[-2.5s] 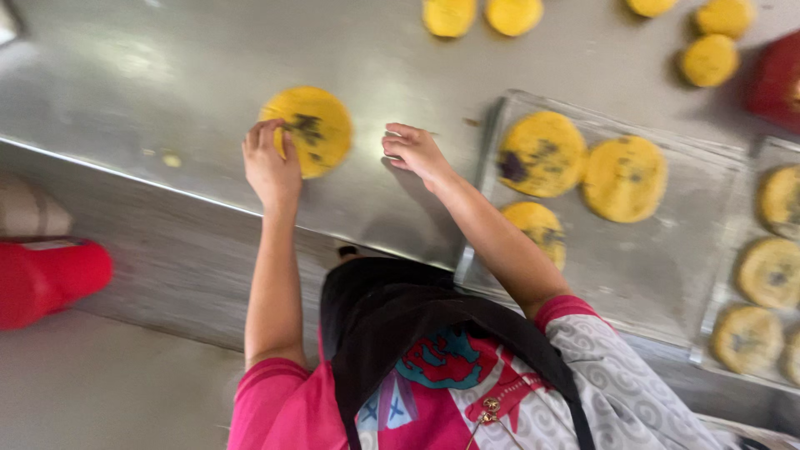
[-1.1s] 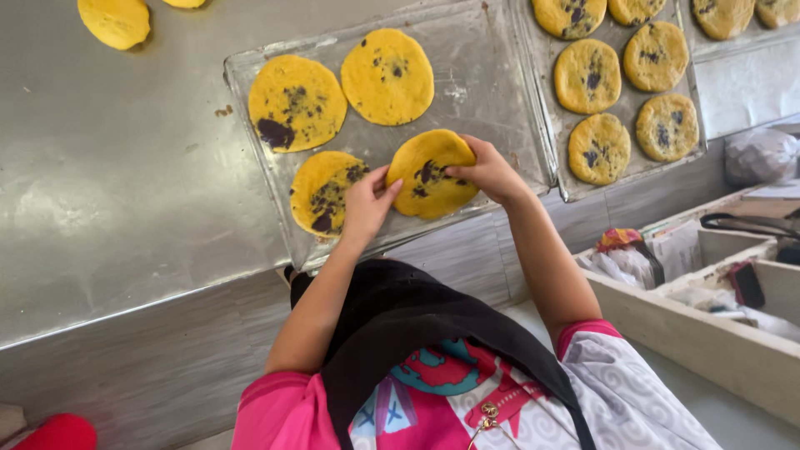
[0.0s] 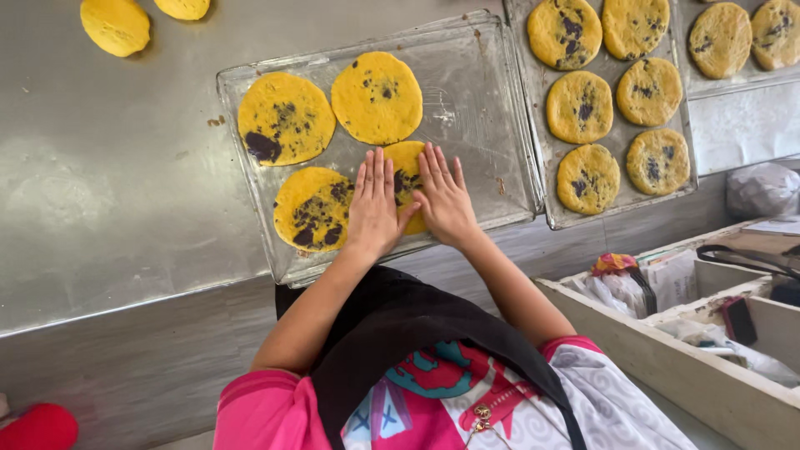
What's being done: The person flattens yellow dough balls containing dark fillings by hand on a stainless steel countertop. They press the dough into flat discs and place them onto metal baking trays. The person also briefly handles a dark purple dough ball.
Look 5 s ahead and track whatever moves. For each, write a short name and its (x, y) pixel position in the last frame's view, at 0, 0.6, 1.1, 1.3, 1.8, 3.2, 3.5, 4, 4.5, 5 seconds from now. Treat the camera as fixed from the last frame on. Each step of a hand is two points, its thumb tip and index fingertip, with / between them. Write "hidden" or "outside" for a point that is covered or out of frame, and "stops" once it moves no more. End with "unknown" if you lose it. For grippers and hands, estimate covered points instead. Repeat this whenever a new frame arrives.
yellow dough disc with dark filling: (408, 186) (407, 183) (423, 195) stops
yellow filled dough piece: hidden hidden (201, 6) (201, 6) (201, 6) (232, 205) (227, 188) (241, 179) (228, 189) (208, 190)
yellow filled dough piece: (115, 24) (115, 24) (115, 24) (115, 24) (115, 24) (78, 218) (72, 200) (78, 193) (66, 203) (57, 220)
left hand: (419, 201)/(383, 158) (404, 175)/(382, 135) (400, 151)/(377, 111) (394, 159)/(369, 120) (264, 94)/(223, 50) (170, 182)/(132, 133) (145, 143)/(115, 99) (155, 144)/(101, 101) (165, 180)/(119, 135) (128, 198)/(99, 148)
right hand: (416, 193)/(427, 152) (403, 176)/(415, 132) (392, 155)/(407, 108) (394, 160)/(409, 113) (324, 110)/(331, 61) (174, 189)/(171, 131) (165, 142)/(172, 93) (172, 148)/(182, 101) (166, 179)/(173, 130) (163, 215)/(155, 164)

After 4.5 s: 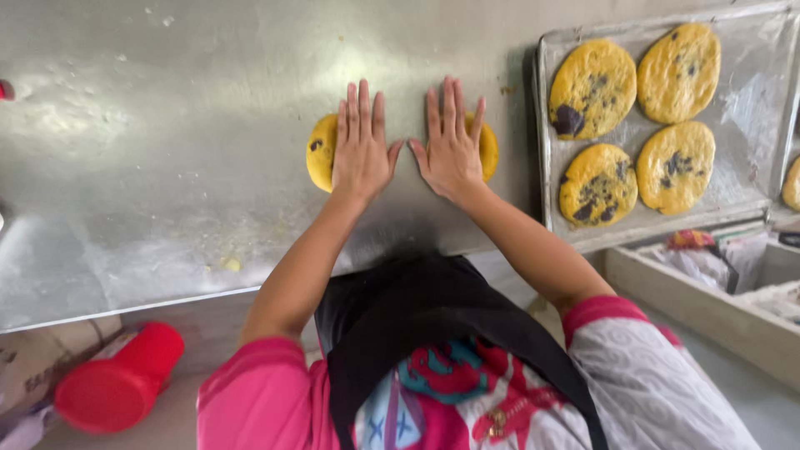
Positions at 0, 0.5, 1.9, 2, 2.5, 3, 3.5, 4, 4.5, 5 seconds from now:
yellow filled dough piece: (466, 149) (442, 148) (440, 118) (446, 115) (457, 120) (460, 106) (455, 95) (444, 105) (462, 82) (480, 93)
yellow filled dough piece: (339, 153) (330, 170) (332, 107) stops
left hand: (403, 136)/(372, 86) (363, 152)/(348, 99) (423, 107)/(401, 54) (411, 104)/(389, 53) (403, 104)/(380, 50) (397, 102)/(374, 54) (413, 104)/(386, 59) (445, 104)/(423, 56) (436, 76)/(410, 22) (445, 94)/(417, 42)
right hand: (406, 134)/(426, 84) (393, 171)/(397, 118) (420, 72)/(440, 17) (428, 58)/(450, 7) (393, 84)/(415, 34) (384, 91)/(405, 37) (400, 36)/outside (437, 56)/(465, 4) (437, 87)/(475, 35) (436, 81)/(472, 27)

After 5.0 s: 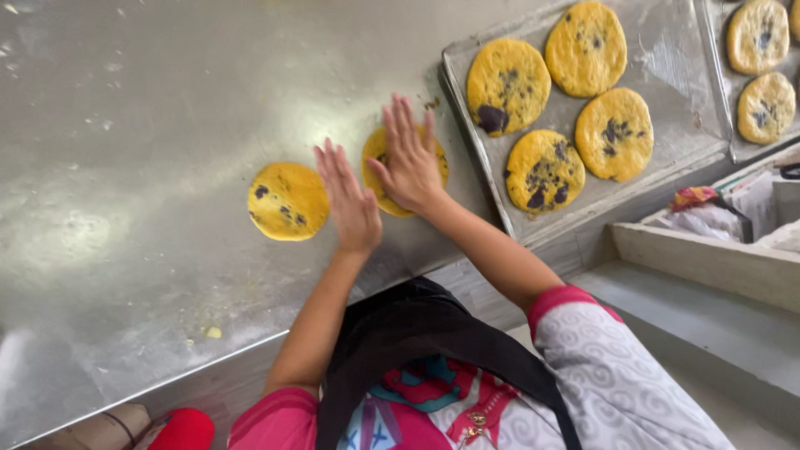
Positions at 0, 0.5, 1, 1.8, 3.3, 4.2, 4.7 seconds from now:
yellow filled dough piece: (405, 169) (415, 176) (415, 168) (612, 69) (666, 68) stops
yellow filled dough piece: (289, 201) (289, 201) (289, 201) (289, 201) (320, 230) (338, 193) (323, 189)
left hand: (369, 181)/(334, 137) (393, 188)/(364, 144) (394, 165)/(381, 135) (584, 62)/(584, 50) (276, 238)/(231, 220) (273, 227)/(227, 203) (273, 221)/(227, 197)
right hand: (367, 155)/(389, 102) (410, 151)/(435, 106) (423, 154)/(431, 125) (639, 75)/(630, 54) (284, 199)/(286, 147) (272, 213)/(267, 161) (282, 215)/(275, 163)

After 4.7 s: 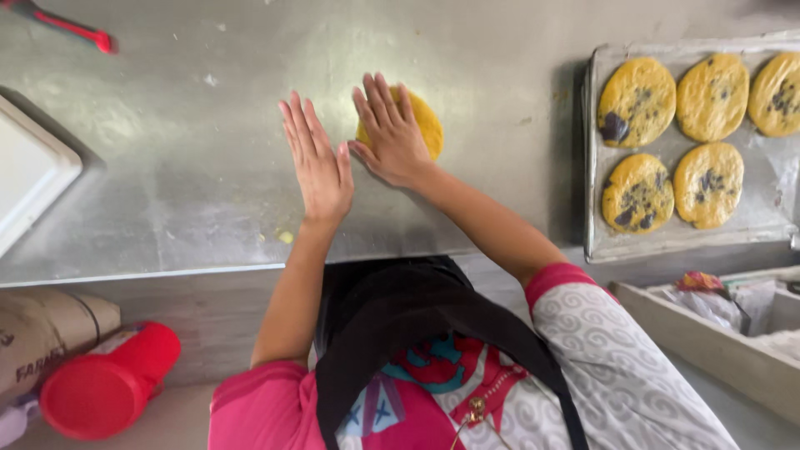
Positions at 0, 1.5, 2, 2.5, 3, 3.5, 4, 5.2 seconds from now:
yellow dough disc with dark filling: (709, 185) (709, 185) (709, 185) (709, 185) (709, 185) (709, 185) (709, 185) (633, 212)
yellow filled dough piece: (779, 95) (779, 95) (779, 95) (779, 95) (779, 95) (779, 95) (779, 95) (681, 90)
yellow filled dough piece: (401, 127) (388, 127) (384, 118) (382, 146) (497, 198) outside outside (724, 206)
metal baking tray: (705, 145) (705, 145) (705, 145) (705, 145) (705, 145) (705, 145) (705, 145) (620, 171)
left hand: (346, 144)/(307, 105) (337, 141)/(303, 99) (340, 141)/(309, 101) (348, 137)/(321, 99) (427, 180)/(436, 145) (727, 155)/(724, 129) (739, 161)/(748, 116) (426, 201)/(417, 194)
right hand: (350, 146)/(360, 89) (324, 116)/(339, 62) (359, 122)/(383, 66) (383, 127)/(399, 102) (472, 193)/(472, 167) (779, 159)/(785, 133) (730, 133)/(759, 95) (712, 122)/(707, 119)

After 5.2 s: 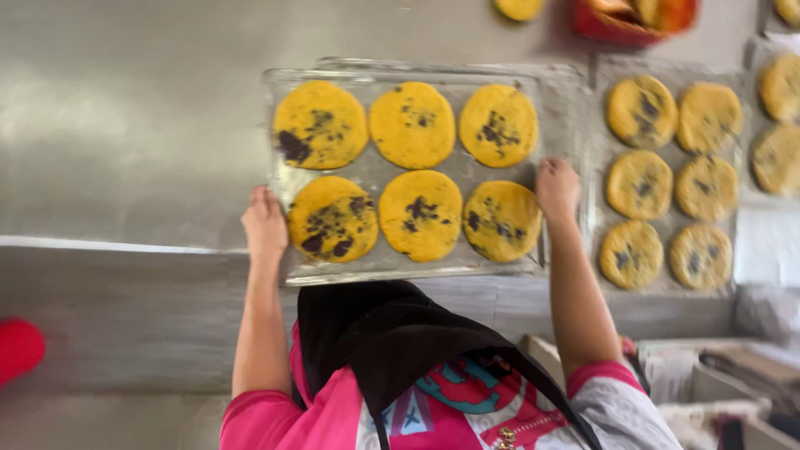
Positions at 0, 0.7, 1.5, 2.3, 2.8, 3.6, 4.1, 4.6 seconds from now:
yellow dough disc with dark filling: (421, 215) (224, 258) (126, 253) (55, 250) (11, 253) outside outside outside
yellow filled dough piece: (499, 125) (198, 112) outside outside outside outside outside outside
yellow filled dough piece: (502, 220) (299, 201) (147, 178) (79, 168) (34, 154) outside outside outside
metal baking tray: (408, 175) (145, 248) (43, 265) outside outside outside outside outside
left hand: (270, 194)/(269, 189) (55, 367)/(60, 360) (20, 406)/(27, 404) outside outside outside outside outside
right hand: (546, 163)/(547, 162) (308, 105)/(311, 104) outside outside outside outside outside outside

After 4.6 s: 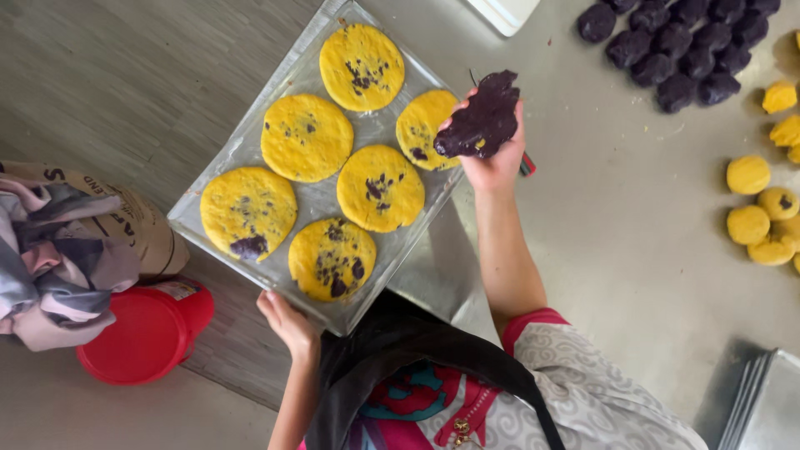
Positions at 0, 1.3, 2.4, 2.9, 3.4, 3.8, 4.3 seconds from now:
yellow dough disc with dark filling: (381, 188) hidden hidden hidden hidden hidden (569, 215)
yellow filled dough piece: (361, 66) hidden hidden hidden hidden hidden (649, 188)
yellow filled dough piece: (430, 129) hidden hidden hidden hidden hidden (491, 258)
metal baking tray: (330, 166) (333, 271) stops
dark purple dough lump: (480, 119) (420, 402) outside (612, 334) (575, 215) hidden hidden
left hand: (272, 291)/(279, 282) (382, 403)/(405, 360) outside (561, 400)/(557, 397) (544, 391)/(540, 389) (591, 413)/(584, 410) outside/(588, 447)
right hand: (523, 98)/(489, 83) (434, 418)/(424, 383) outside (630, 331)/(616, 325) (602, 227)/(611, 216) (604, 322)/(604, 317) outside/(575, 447)

